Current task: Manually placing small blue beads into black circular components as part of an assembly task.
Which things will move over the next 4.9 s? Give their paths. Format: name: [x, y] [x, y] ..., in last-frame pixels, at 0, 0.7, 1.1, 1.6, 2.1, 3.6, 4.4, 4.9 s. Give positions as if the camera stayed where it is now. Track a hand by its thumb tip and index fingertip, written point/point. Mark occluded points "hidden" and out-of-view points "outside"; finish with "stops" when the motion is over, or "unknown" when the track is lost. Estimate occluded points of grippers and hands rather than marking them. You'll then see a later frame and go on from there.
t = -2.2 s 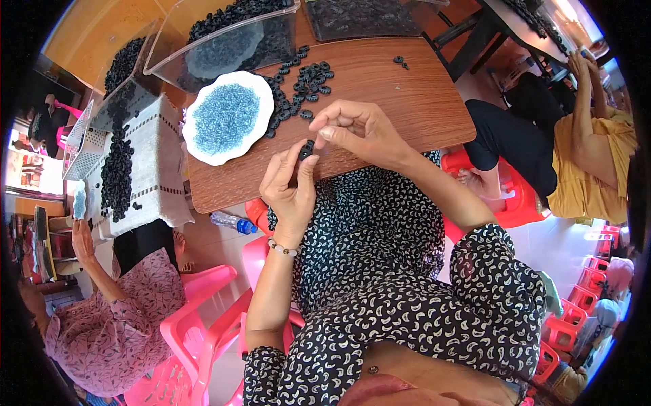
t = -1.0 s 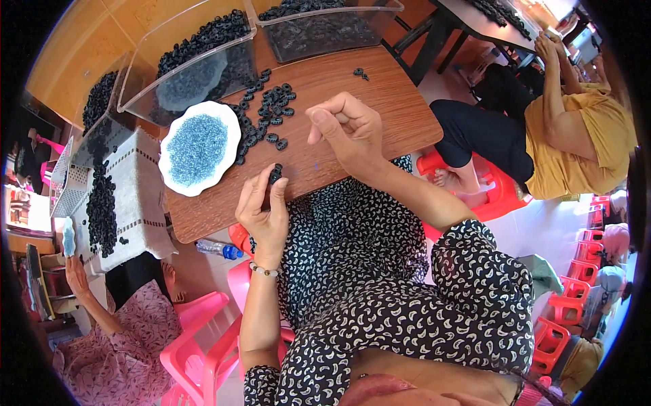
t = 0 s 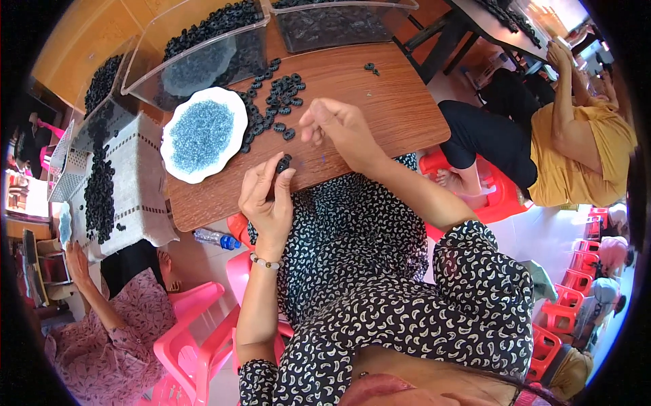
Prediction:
black ring component: [284, 162] [291, 169] [296, 174] [289, 162] [291, 155] hidden hidden hidden
black ring component: [296, 101] [296, 101] [296, 101] [296, 101] [296, 101] [302, 105] [295, 149] [290, 152]
left hand: [290, 169]/[281, 154] [298, 171]/[292, 157] [300, 173]/[295, 160] [298, 173]/[283, 157] [300, 170]/[286, 156] [292, 164]/[289, 165] [295, 164]/[280, 143] [292, 163]/[278, 146]
right hand: [314, 106]/[300, 122] [299, 148]/[285, 181] [297, 161]/[282, 181] [301, 127]/[291, 164] [291, 150]/[297, 168] [305, 106]/[307, 99] [298, 147]/[287, 148] [293, 151]/[286, 150]

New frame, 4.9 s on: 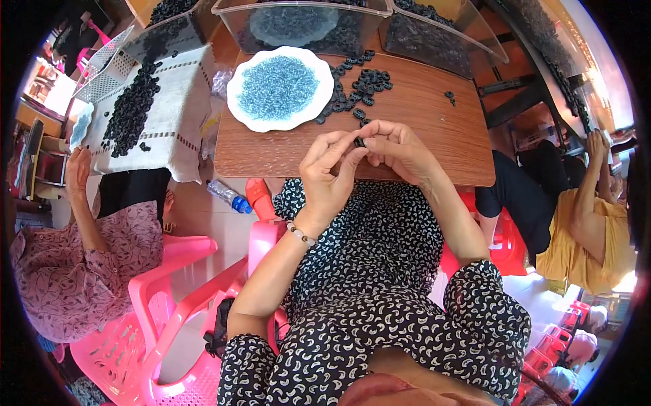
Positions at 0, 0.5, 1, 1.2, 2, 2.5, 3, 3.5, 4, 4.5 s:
black ring component: [359, 141] [335, 135] [337, 130] [339, 130] [341, 131] [343, 132] [343, 132] [345, 133] stops
left hand: [364, 151]/[360, 130] [338, 138]/[338, 125] [344, 136]/[340, 127] [346, 135]/[341, 127] [348, 138]/[344, 128] [348, 137]/[344, 129] [349, 138]/[345, 128] [352, 138]/[349, 131] stops
right hand: [370, 141]/[359, 137] [314, 92]/[315, 88] [275, 97]/[272, 87] [278, 93]/[276, 87] [280, 91]/[279, 86] [274, 97]/[269, 85] [282, 78]/[293, 72] [296, 70]/[300, 69] [305, 87]/[301, 79] [301, 78]/[305, 75]

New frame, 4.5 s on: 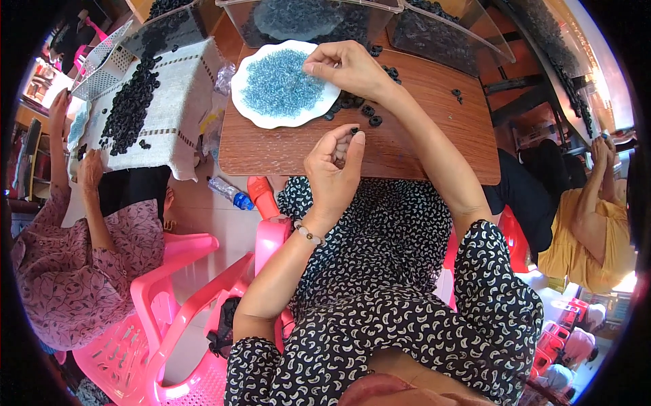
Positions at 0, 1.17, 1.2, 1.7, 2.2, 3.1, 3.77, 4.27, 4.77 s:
black ring component: [354, 131] hidden hidden [305, 89] [368, 143] [366, 152] stops
small blue bead: hidden hidden hidden [320, 65] [382, 131] [380, 134] hidden hidden hidden
left hand: [360, 137]/[356, 128] [286, 59]/[288, 67] [287, 58]/[290, 66] [309, 94]/[307, 75] [377, 154]/[370, 130] [370, 158]/[367, 140] [372, 161]/[367, 141] stops

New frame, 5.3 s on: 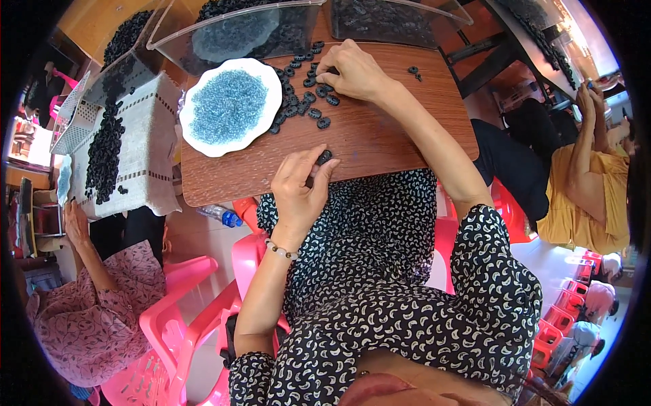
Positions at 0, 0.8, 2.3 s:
right hand: [321, 78]/[323, 72] [324, 106]/[324, 102] [337, 155]/[339, 153]

